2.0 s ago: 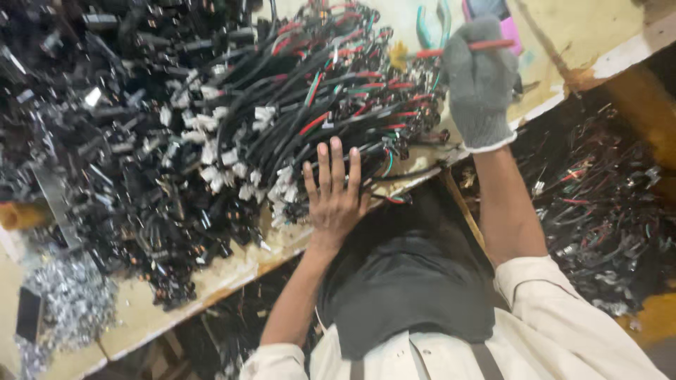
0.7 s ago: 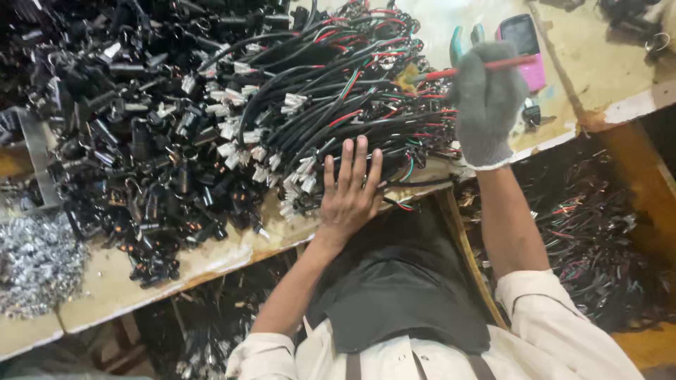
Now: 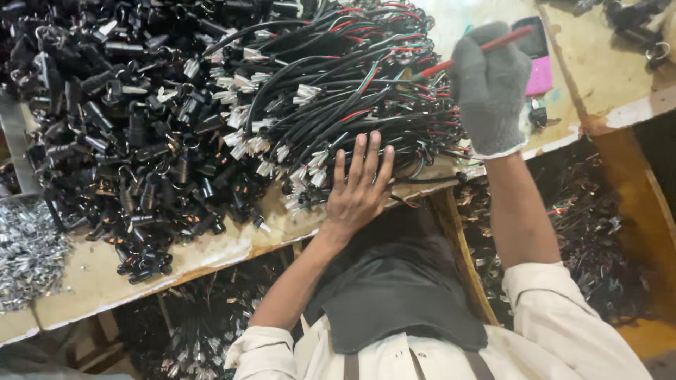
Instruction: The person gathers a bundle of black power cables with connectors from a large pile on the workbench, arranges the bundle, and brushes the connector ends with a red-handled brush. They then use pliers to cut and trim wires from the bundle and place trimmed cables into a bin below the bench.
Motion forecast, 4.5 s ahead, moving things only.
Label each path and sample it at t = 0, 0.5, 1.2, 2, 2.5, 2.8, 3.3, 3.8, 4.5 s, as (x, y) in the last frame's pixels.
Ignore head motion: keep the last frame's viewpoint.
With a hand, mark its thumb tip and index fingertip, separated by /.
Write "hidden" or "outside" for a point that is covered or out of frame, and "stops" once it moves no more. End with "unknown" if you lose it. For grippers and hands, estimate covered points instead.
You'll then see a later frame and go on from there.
red-handled brush: (465, 58) (452, 117) (520, 91) (475, 34) (462, 7) (478, 16) (459, 8) outside outside
right hand: (471, 59)/(474, 47) (470, 115)/(469, 116) (551, 80)/(539, 85) (492, 23)/(486, 34) outside/(481, 1) outside/(494, 7) outside/(456, 0) outside outside

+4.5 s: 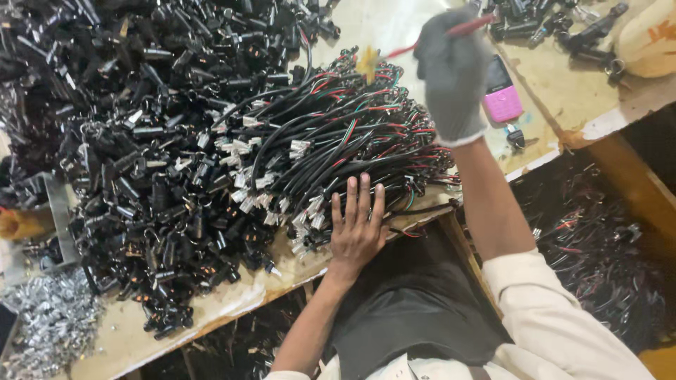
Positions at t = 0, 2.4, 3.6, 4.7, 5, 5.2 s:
red-handled brush: (427, 42) hidden (481, 126) (517, 168) (508, 123) (501, 134)
left hand: (384, 216)/(378, 184) (374, 214)/(368, 182) (377, 214)/(370, 185) (380, 213)/(366, 185) stops

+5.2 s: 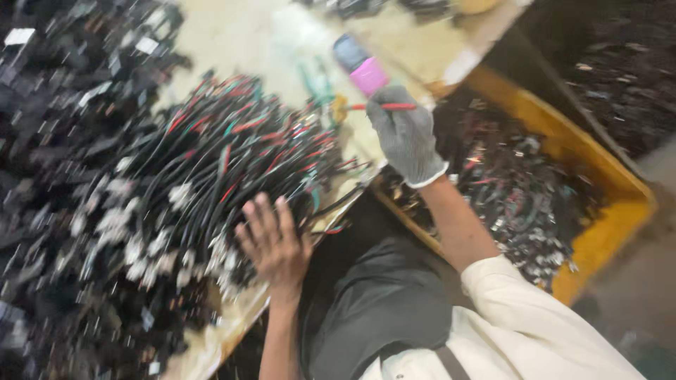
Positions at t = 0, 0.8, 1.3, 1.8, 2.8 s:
red-handled brush: (375, 107) (432, 175) (436, 143) (448, 133) (402, 149)
right hand: (380, 102)/(382, 99) (433, 165)/(434, 165) (427, 140)/(428, 141) (458, 126)/(454, 130) (397, 134)/(402, 147)

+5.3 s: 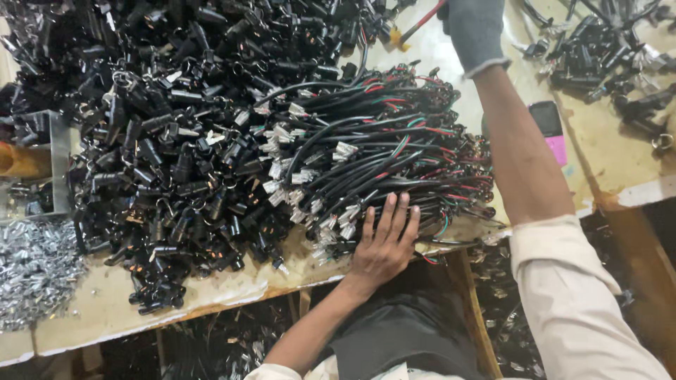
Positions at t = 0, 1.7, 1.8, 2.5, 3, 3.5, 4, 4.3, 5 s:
bundle of black cables with connectors: (378, 158) (378, 158) (378, 158) (377, 120) (375, 157) (360, 193) stops
teal-handled pliers: (498, 140) (498, 140) (498, 140) (498, 140) (481, 129) (557, 194) (424, 211) (419, 251) (400, 269)
black cable with connector: hidden hidden hidden hidden (379, 219) (379, 219) (367, 227) (357, 229) (343, 230)
black cylindrical key switch: hidden hidden hidden hidden hidden hidden (266, 238) (255, 249) (371, 306)
left hand: (410, 234)/(414, 205) (408, 231)/(406, 197) (418, 239)/(409, 199) (346, 216)/(361, 167) (362, 244)/(363, 219) (277, 250)/(260, 237) (285, 240)/(266, 229) (259, 244)/(242, 235) (379, 315)/(384, 288)

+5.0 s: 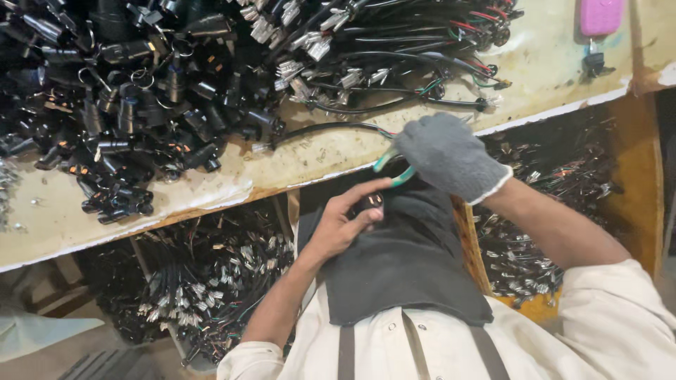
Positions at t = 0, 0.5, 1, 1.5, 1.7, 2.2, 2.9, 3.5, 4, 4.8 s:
teal-handled pliers: (399, 167) (390, 152) (396, 212) (497, 185) (495, 195) (448, 129) (424, 148) (438, 119) (469, 183) (425, 124)
black cable with connector: (333, 126) (336, 117) (313, 161) (335, 162) (337, 168) (424, 201) (424, 201) (424, 201) hidden hidden
black cable with connector: (370, 109) (370, 109) (370, 109) (370, 109) (370, 109) (370, 109) (370, 115) (375, 103) (359, 130) (406, 201)
black cylindrical key switch: (369, 205) (351, 192) (359, 197) (378, 207) (378, 210) hidden hidden hidden hidden hidden
black cylindrical key switch: hidden hidden hidden hidden hidden hidden (349, 187) (379, 191) (381, 192) hidden
left hand: (378, 213)/(382, 186) (357, 199)/(362, 180) (370, 202)/(374, 191) (383, 215)/(383, 198) (392, 218)/(385, 199) (352, 208)/(361, 184) (360, 201)/(350, 179) (384, 199)/(390, 181) (390, 197)/(391, 179) (289, 175)/(300, 143)
right hand: (413, 155)/(411, 147) (401, 140)/(401, 131) (377, 210)/(375, 197) (460, 185)/(455, 191) (465, 200)/(457, 207) (437, 118)/(435, 90) (425, 139)/(431, 125) (424, 123)/(425, 107) (430, 181)/(433, 181) (442, 118)/(433, 108)

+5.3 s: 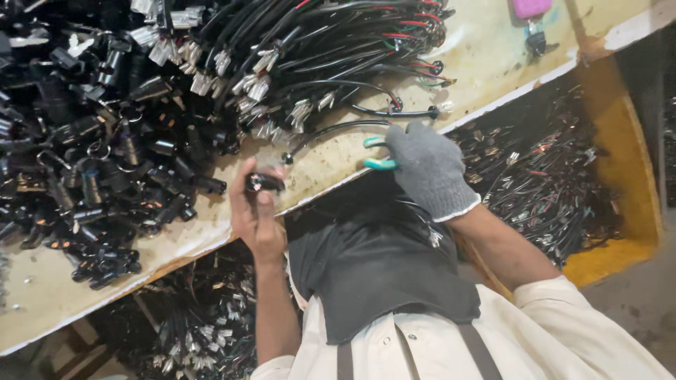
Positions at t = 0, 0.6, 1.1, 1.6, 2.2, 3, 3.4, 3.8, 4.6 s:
teal-handled pliers: (382, 153) (459, 70) (523, 80) (398, 243) (484, 190) (388, 130) (374, 153) (395, 129) (474, 192)
black cable with connector: (343, 83) (390, 71) (470, 39) (384, 116) (320, 229) (377, 209) (377, 209) (377, 209) hidden
black cable with connector: hidden hidden (356, 79) (356, 79) (356, 79) (356, 79) (317, 151) (324, 134) (312, 238)
black cylindrical key switch: (264, 184) (251, 211) (317, 210) (361, 200) (364, 222) (323, 234) (323, 234) (323, 234) hidden
black cylindrical key switch: hidden hidden hidden hidden hidden hidden (227, 140) (220, 177) (364, 225)
left hand: (266, 189)/(250, 162) (245, 216)/(244, 186) (320, 220)/(319, 188) (362, 204)/(369, 185) (357, 227)/(365, 207) (266, 176)/(263, 158) (229, 141)/(228, 125) (234, 185)/(217, 157) (365, 233)/(372, 214)
right hand: (396, 150)/(396, 136) (461, 59)/(470, 50) (476, 88)/(494, 79) (385, 222)/(377, 216) (429, 210)/(428, 196) (383, 131)/(399, 105) (380, 152)/(386, 140) (378, 137)/(379, 104) (418, 200)/(414, 187)

